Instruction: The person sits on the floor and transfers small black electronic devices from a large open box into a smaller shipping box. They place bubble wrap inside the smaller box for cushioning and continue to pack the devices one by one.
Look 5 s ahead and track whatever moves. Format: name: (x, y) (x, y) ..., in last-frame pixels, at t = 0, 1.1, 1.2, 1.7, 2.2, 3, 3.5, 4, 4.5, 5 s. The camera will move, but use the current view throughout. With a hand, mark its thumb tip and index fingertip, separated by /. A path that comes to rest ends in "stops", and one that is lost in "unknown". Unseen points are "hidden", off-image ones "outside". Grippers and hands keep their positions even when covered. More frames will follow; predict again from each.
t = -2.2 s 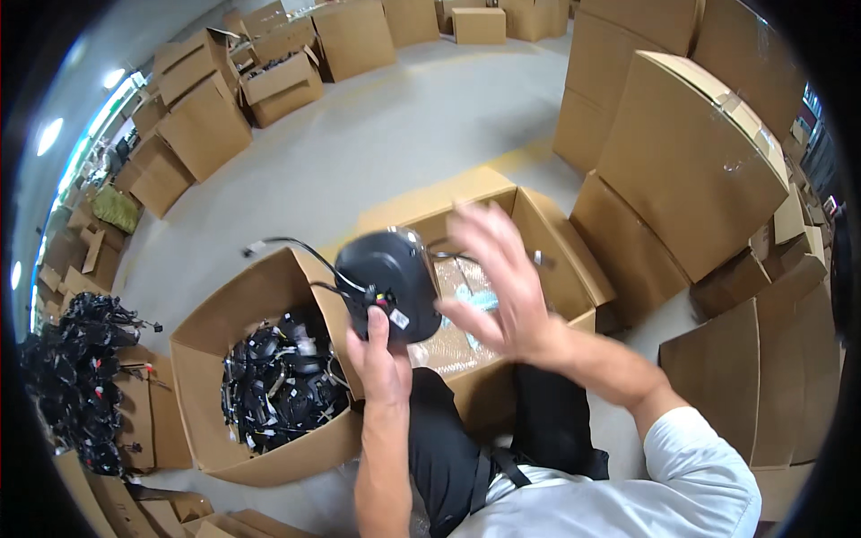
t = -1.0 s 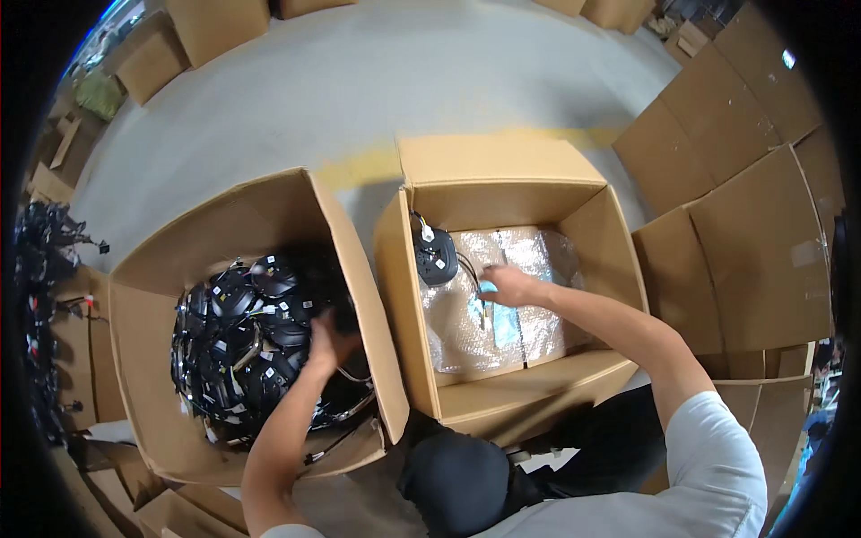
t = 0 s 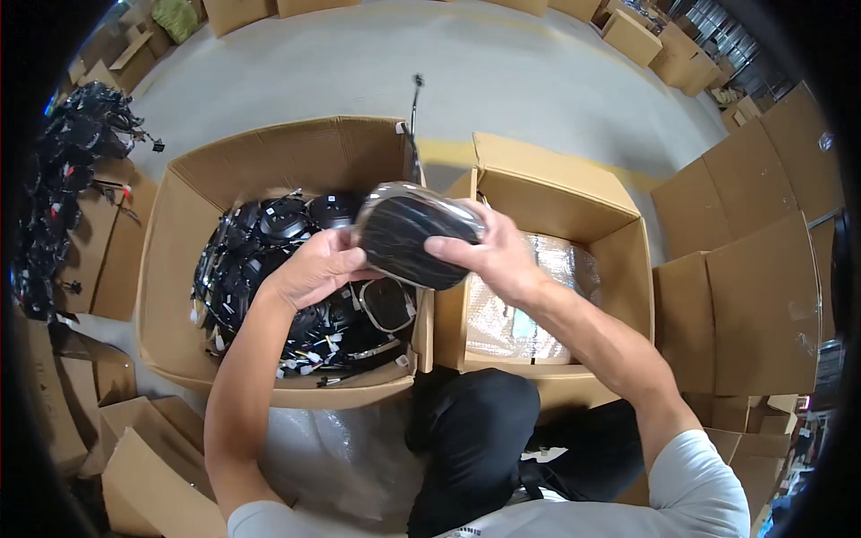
black wired device: (418, 237) (578, 279) (608, 296) (622, 237) (507, 242) (520, 242) stops
black wired device: (387, 304) (520, 265) (575, 286) hidden hidden hidden hidden hidden hidden hidden
black wired device: hidden hidden hidden hidden hidden (365, 256) (590, 273) (633, 238) (630, 275) hidden
black wired device: hidden hidden hidden hidden hidden hidden hidden (369, 236) (601, 332) (619, 236)
left hand: (374, 258)/(385, 243) (560, 332)/(497, 276) (591, 318)/(542, 265) (609, 245)/(584, 209) (349, 204)/(347, 201) (369, 284)/(360, 264) (377, 272)/(376, 236) (365, 234)/(362, 219) (548, 322)/(546, 290) (606, 198)/(585, 175)
right hand: (436, 242)/(437, 217) (584, 357)/(608, 281) (614, 377)/(640, 295) (628, 238)/(615, 204) (521, 241)/(524, 235) (546, 304)/(527, 294) (606, 269)/(590, 260) (644, 240)/(640, 230) (602, 343)/(605, 331) (616, 241)/(602, 216)

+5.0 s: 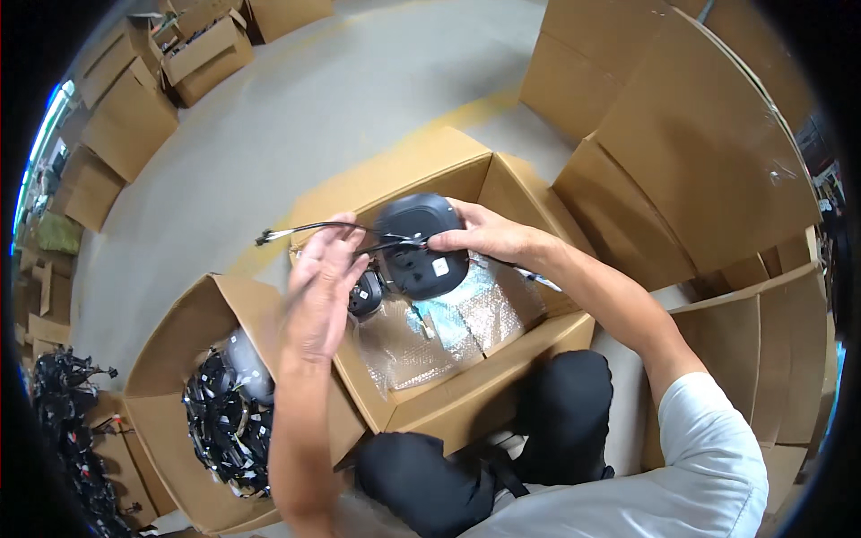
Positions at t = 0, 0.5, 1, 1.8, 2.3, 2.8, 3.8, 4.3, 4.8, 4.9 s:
black wired device: hidden hidden (295, 413) (408, 264) (447, 273) (350, 244) hidden hidden hidden hidden
black wired device: hidden hidden hidden hidden (275, 389) (274, 403) (438, 232) (490, 227) (474, 229) (474, 229)
black wired device: hidden hidden hidden hidden hidden hidden hidden (261, 373) (249, 378) (217, 372)
left hand: (345, 249)/(340, 219) (246, 402)/(248, 400) (292, 431)/(272, 406) (264, 402)/(264, 403) (317, 419)/(296, 404) (249, 435)/(234, 399) (412, 248)/(394, 222) (222, 378)/(225, 377) (251, 381)/(247, 378) (237, 386)/(224, 378)
right hand: (435, 244)/(419, 217) (453, 242)/(454, 231) (497, 306)/(492, 288) (286, 331)/(297, 309) (377, 312)/(374, 287) (363, 328)/(348, 271) (455, 232)/(448, 223) (500, 227)/(513, 223) (420, 307)/(420, 295) (342, 351)/(340, 323)

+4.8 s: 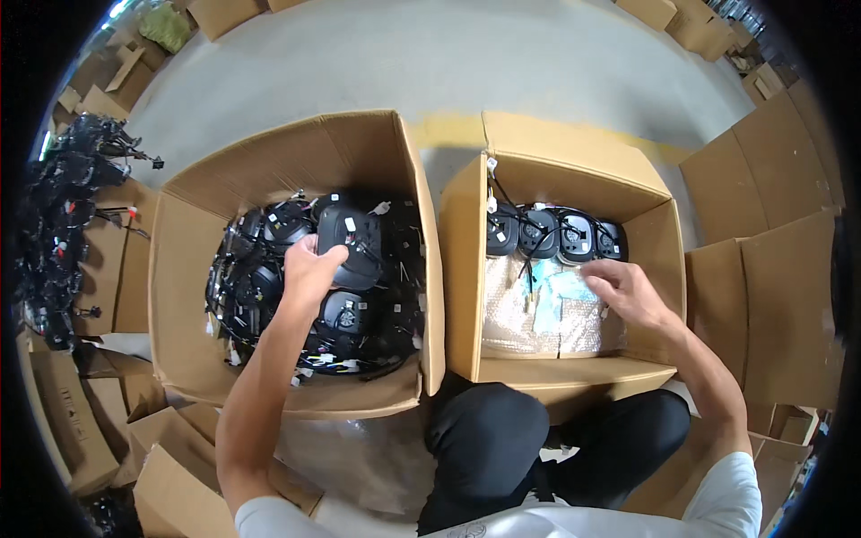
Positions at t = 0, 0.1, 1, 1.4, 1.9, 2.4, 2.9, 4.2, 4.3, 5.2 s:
black wired device: (350, 246) (345, 217) (569, 228) (633, 230) (635, 312) hidden hidden hidden hidden hidden
black wired device: (347, 313) (348, 312) (357, 301) (599, 344) (620, 294) (504, 278) (497, 287) stops
black wired device: hidden hidden hidden hidden hidden hidden hidden (328, 260) (331, 274) (536, 269)
left hand: (348, 251)/(342, 246) (359, 248)/(344, 229) (352, 320)/(345, 294) (518, 354)/(475, 288) (583, 287)/(572, 232) (366, 208)/(359, 193) (345, 314)/(340, 308) (325, 235)/(338, 220) (315, 220)/(338, 213) (234, 318)/(232, 302)
right hand: (588, 283)/(582, 271) (547, 281)/(530, 251) (598, 234)/(578, 223) (628, 382)/(599, 248) (689, 351)/(691, 232) (503, 274)/(504, 266) (546, 300)/(552, 285) (474, 348)/(450, 283) (410, 322)/(361, 262) (541, 294)/(533, 273)

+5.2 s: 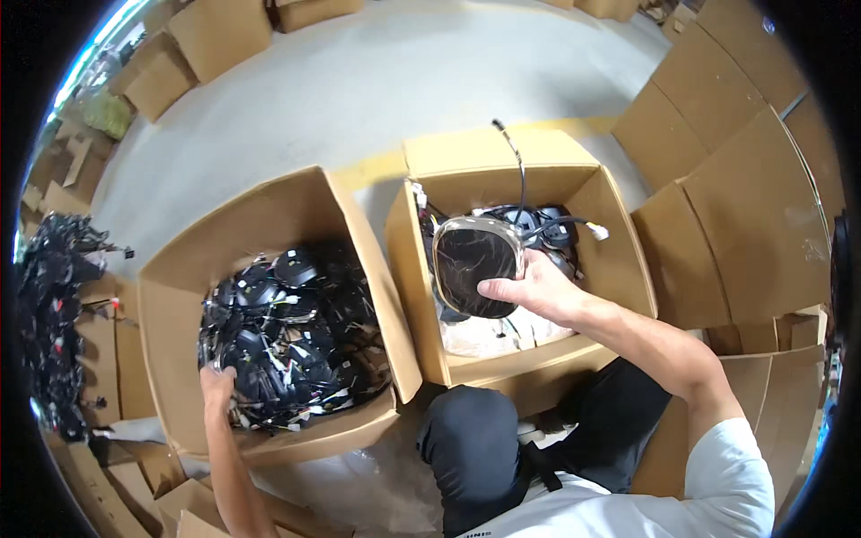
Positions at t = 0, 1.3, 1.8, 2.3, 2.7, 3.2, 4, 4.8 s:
black wired device: (215, 350) (583, 225) (510, 282) stops
black wired device: hidden hidden hidden (242, 388) (243, 386) (207, 330) (218, 344) (252, 335)
black wired device: hidden hidden hidden hidden hidden (277, 264) (372, 292) (319, 324)
left hand: (232, 373)/(227, 358) (513, 256)/(509, 231) (250, 327)/(254, 314) (291, 383)/(260, 375) (265, 380)/(250, 377) (179, 362)/(193, 324) (157, 407)/(185, 317) (254, 362)/(267, 333)
right hand: (486, 287)/(479, 271) (586, 208)/(555, 183) (512, 279)/(513, 266) (547, 293)/(552, 281) (562, 311)/(560, 298) (365, 311)/(368, 275) (320, 334)/(306, 318) (313, 315)/(286, 236)

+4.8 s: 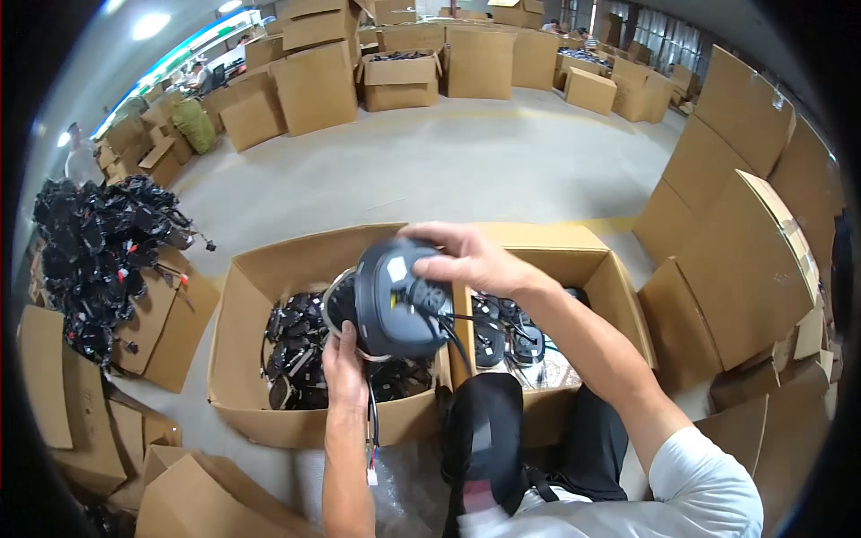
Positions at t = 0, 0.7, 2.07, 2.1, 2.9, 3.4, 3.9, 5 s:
black wired device: (343, 309) (492, 242) hidden hidden hidden hidden hidden hidden
black wired device: (402, 296) (472, 280) (560, 347) (557, 344) stops
black wired device: hidden hidden (398, 297) (398, 297) (405, 308) (356, 261) (417, 307) hidden
black wired device: hidden hidden hidden hidden hidden (423, 300) (462, 318) (574, 278)
left hand: (341, 325)/(351, 314) (435, 321)/(442, 330) (346, 330)/(346, 332) (349, 340)/(348, 345) (408, 322)/(404, 320) (350, 282)/(354, 268) (414, 299)/(428, 308) (585, 286)/(572, 269)
right hand: (418, 266)/(404, 237) (488, 283)/(492, 242) (565, 345)/(571, 343) (562, 344)/(568, 340) (555, 347)/(560, 342) (430, 297)/(429, 287) (475, 314)/(470, 275) (592, 276)/(585, 258)

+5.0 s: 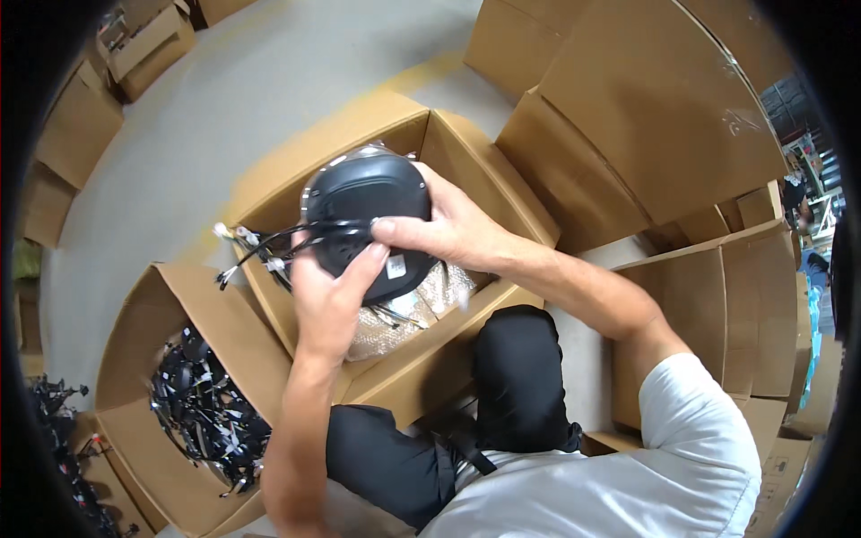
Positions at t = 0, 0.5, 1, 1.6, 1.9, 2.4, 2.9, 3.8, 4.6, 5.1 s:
black wired device: (366, 226) (460, 224) (453, 219) (437, 233) stops
black wired device: (193, 341) (193, 341) (193, 341) (199, 335) (185, 328) (378, 259) (320, 272) hidden hidden hidden
black wired device: hidden hidden hidden hidden hidden (231, 329) (163, 346) (350, 372) (368, 342) (387, 326)
left hand: (382, 249)/(354, 213) (173, 372)/(179, 363) (238, 419)/(236, 417) (193, 329)/(187, 323) (161, 330)/(176, 316) (246, 303)/(242, 315) (145, 362)/(150, 339) (354, 393)/(331, 320) (284, 406)/(247, 374) (287, 380)/(278, 372)
right hand: (384, 230)/(373, 177) (447, 214)/(453, 213) (458, 226)/(457, 195) (429, 279)/(430, 262) (217, 311)/(216, 287) (388, 258)/(401, 224) (344, 271)/(346, 235) (371, 394)/(321, 327) (374, 343)/(388, 321) (391, 344)/(400, 320)

